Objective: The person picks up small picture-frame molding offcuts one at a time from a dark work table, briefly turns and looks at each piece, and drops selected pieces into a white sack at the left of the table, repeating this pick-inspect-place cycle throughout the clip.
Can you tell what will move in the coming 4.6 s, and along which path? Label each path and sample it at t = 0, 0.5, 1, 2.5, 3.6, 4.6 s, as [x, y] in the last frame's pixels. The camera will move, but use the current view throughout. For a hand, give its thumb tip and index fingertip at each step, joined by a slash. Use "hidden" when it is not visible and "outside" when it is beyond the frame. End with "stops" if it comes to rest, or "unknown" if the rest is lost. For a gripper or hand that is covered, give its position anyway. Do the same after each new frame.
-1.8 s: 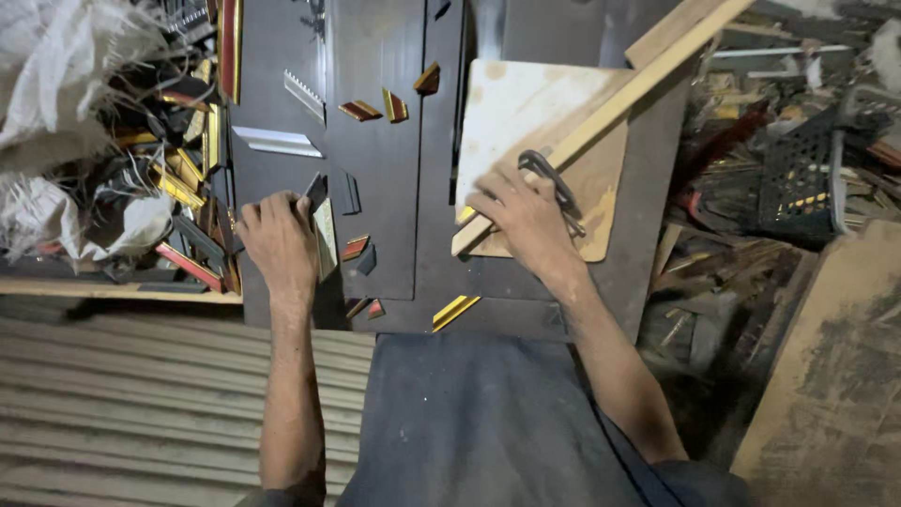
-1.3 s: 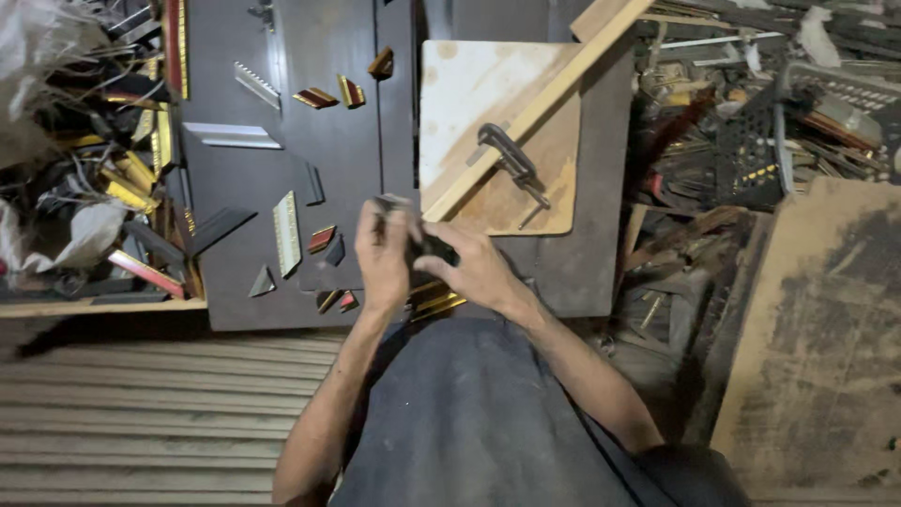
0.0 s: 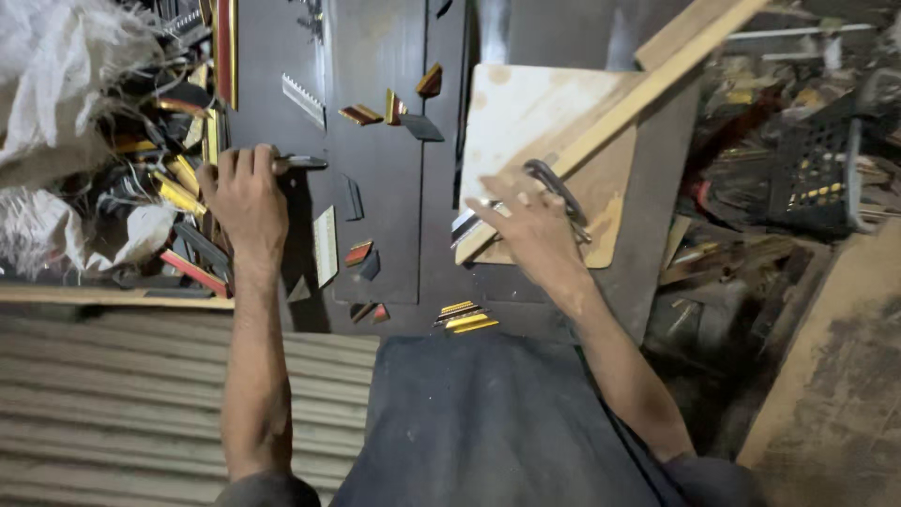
wooden miter sled with C-clamp: [549, 163] [549, 163] [564, 53] [566, 25] [550, 170] [560, 101]
dark molding piece with patterned edge: [466, 221] [461, 300] stops
silver-gray molding piece: [296, 163] [462, 219] [458, 120] [462, 288] stops
cream patterned molding piece: [325, 245] [325, 245] hidden [485, 78] hidden [457, 269]
black-backed gold molding piece: [265, 236] [265, 236] [265, 236] [261, 234] [474, 250] [476, 153]
left hand: [274, 161]/[269, 151] [440, 235]/[436, 222] [384, 214]/[376, 205] [344, 223]/[337, 198] [459, 256]/[450, 244] [343, 218]/[339, 212]
right hand: [507, 227]/[480, 202] [487, 281]/[482, 274] [517, 105]/[496, 89] [517, 102]/[493, 74] [489, 248]/[490, 228] [509, 153]/[489, 125]

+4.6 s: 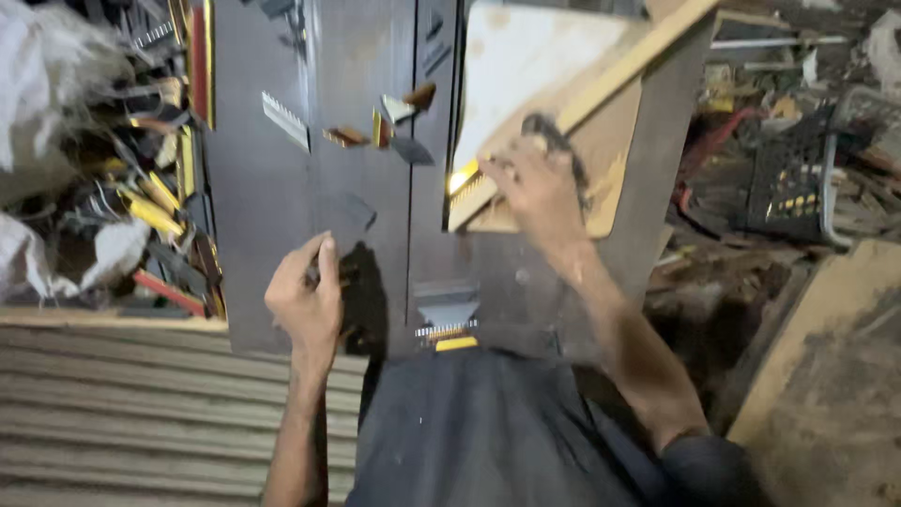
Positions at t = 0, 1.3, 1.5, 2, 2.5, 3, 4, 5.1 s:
wooden miter sled with C-clamp: [549, 124] [528, 185] [528, 185] [528, 185] [533, 170] [549, 152] [577, 182] [562, 156]
white woven sack: [45, 92] [45, 92] [45, 92] [45, 92] [45, 92] [45, 92] outside outside
bunch of cut molding pieces: hidden [397, 336] [449, 332] hidden hidden hidden hidden hidden
left hand: [329, 240]/[325, 234] [372, 301]/[368, 289] [353, 293]/[350, 279] [371, 298]/[366, 286] [392, 315]/[399, 310] [224, 244]/[221, 227] [34, 133]/[41, 148] [281, 154]/[263, 143]
right hand: [498, 174]/[478, 146] [412, 329]/[407, 321] [469, 313]/[461, 309] [681, 225]/[703, 218] [595, 270]/[596, 260] [600, 241]/[607, 236] [630, 272]/[639, 278] [610, 242]/[616, 238]

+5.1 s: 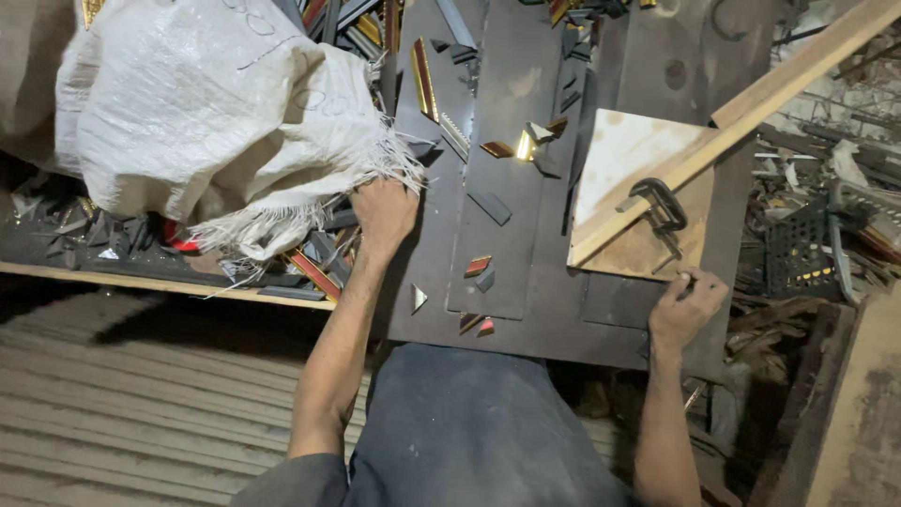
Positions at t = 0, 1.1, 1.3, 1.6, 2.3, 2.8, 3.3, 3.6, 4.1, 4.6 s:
wooden miter sled with C-clamp: [650, 193] [639, 195] [640, 195] [645, 201] [643, 204] [637, 204] [628, 201] [625, 203] [622, 201] [640, 197]
white woven sack: [204, 113] [153, 75] [155, 76] [185, 97] stops
red and gold molding piece: hidden hidden hidden hidden hidden hidden [488, 187] [501, 199] [521, 55] [549, 237]
left hand: [416, 177]/[399, 169] [204, 81]/[144, 49] [194, 84]/[166, 59] [334, 248]/[331, 236] [416, 162]/[392, 128] [459, 196]/[462, 166] [459, 178]/[456, 159] [470, 206]/[470, 190] [479, 76]/[472, 69] [531, 250]/[527, 235]
right hand: [684, 275]/[688, 272] [675, 274]/[680, 270] [677, 274]/[682, 270] [681, 280]/[684, 275] [681, 281]/[686, 276] [677, 280]/[681, 275] [664, 277]/[671, 272] [658, 278]/[663, 274] [657, 277]/[664, 273] [650, 283]/[657, 277]

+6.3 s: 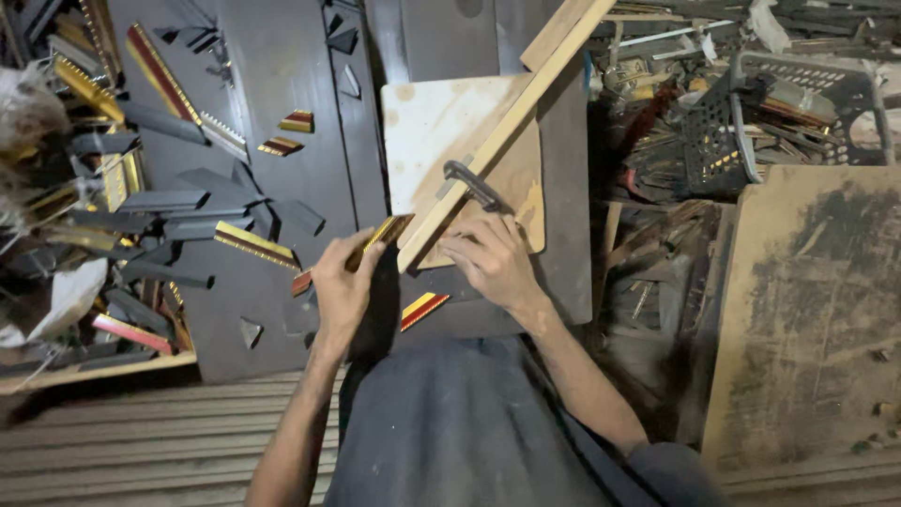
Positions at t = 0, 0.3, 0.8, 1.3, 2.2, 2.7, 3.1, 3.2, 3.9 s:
wooden miter sled with C-clamp: [465, 169] [460, 179] [448, 166] [461, 175] [461, 175] [461, 175] [461, 175] [461, 175] [456, 90]
brown and gold molding piece: [383, 235] [405, 230] [394, 224] [394, 256] [394, 315] stops
dark brown molding piece: hidden hidden hidden hidden [142, 202] [399, 266] [393, 241] [396, 243] [388, 150]
left hand: [377, 247]/[368, 233] [399, 248]/[396, 237] unknown
right hand: [448, 253]/[445, 241] [433, 255]/[415, 229] [407, 225]/[388, 197] [417, 315]/[411, 308] [430, 288]/[430, 278] [412, 281]/[415, 248] [443, 245]/[443, 221] [450, 242]/[442, 220] [429, 150]/[408, 125]

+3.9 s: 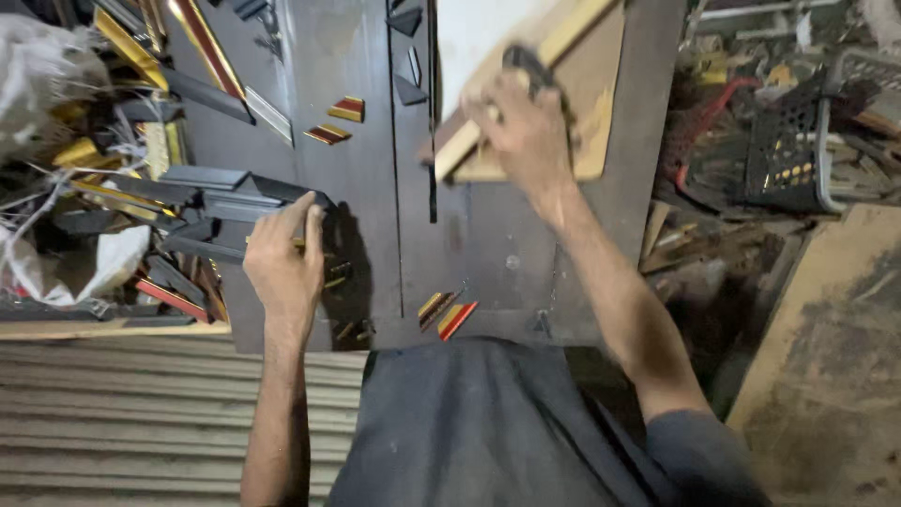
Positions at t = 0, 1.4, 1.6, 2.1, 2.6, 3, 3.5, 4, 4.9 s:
wooden miter sled with C-clamp: [529, 73] [522, 188] [522, 188] [522, 188] [528, 44] [523, 170] stops
dark brown molding piece: [448, 134] [448, 296] [447, 300] [444, 311] [444, 311] [444, 311] hidden hidden hidden
black molding piece: [293, 193] [284, 177] [398, 255] [433, 240] [451, 95] [450, 232] [446, 289] [428, 324] [428, 324]
gold and maroon molding strip: [292, 238] [292, 238] [292, 238] [292, 238] [292, 238] [306, 236] [421, 268] [455, 215] [453, 237]
gray molding piece: [247, 214] [247, 214] [247, 214] [247, 214] [247, 214] [247, 214] [247, 214] [247, 214] [280, 202]
left hand: [313, 209]/[306, 196] [289, 189]/[285, 167] [403, 256]/[374, 222] [416, 250]/[410, 233] [337, 239]/[331, 214] [293, 242]/[293, 223] [420, 277]/[411, 256] [437, 237]/[428, 227] [267, 204]/[261, 184]
right hand: [489, 135]/[471, 107] [456, 285]/[454, 271] [459, 296]/[469, 266] [495, 250]/[491, 237] [488, 100]/[470, 80] [486, 232]/[457, 210] [455, 295]/[457, 267] [487, 249]/[487, 228] [486, 235]/[464, 217]

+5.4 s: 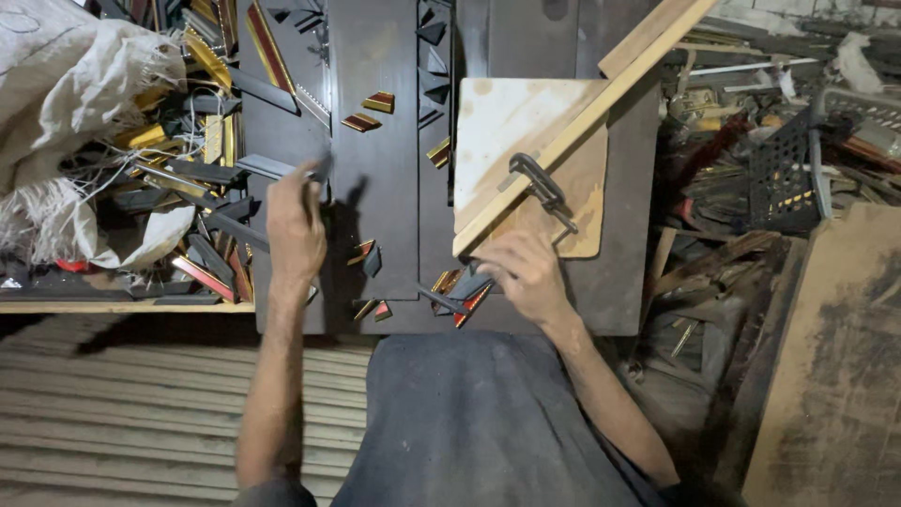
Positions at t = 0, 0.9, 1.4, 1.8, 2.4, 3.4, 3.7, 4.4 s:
wooden miter sled with C-clamp: [531, 166] [531, 166] [535, 120] [530, 155] [532, 165] stops
gray molding piece: [318, 169] [473, 281] [473, 281] [473, 281] [473, 281] [473, 281] [473, 281] hidden
silver-gray molding strip: [268, 168] [424, 212] [458, 168] [467, 196] [475, 232] [474, 233] [474, 234] [469, 282]
dark gray molding strip: hidden [309, 216] [309, 216] [319, 220] [402, 184] [410, 66] [403, 102] [382, 203]
left hand: [308, 184]/[300, 159] [401, 231]/[395, 218] [426, 220]/[423, 207] [319, 237]/[299, 216] [391, 192]/[394, 175] [396, 67]/[394, 52] outside [395, 208]/[384, 194]
right hand: [481, 270]/[484, 257] [499, 264]/[501, 253] [497, 175]/[479, 151] [498, 211]/[478, 181] [504, 228]/[490, 219] [499, 232]/[488, 228] [500, 235]/[488, 230] [494, 281]/[486, 270]

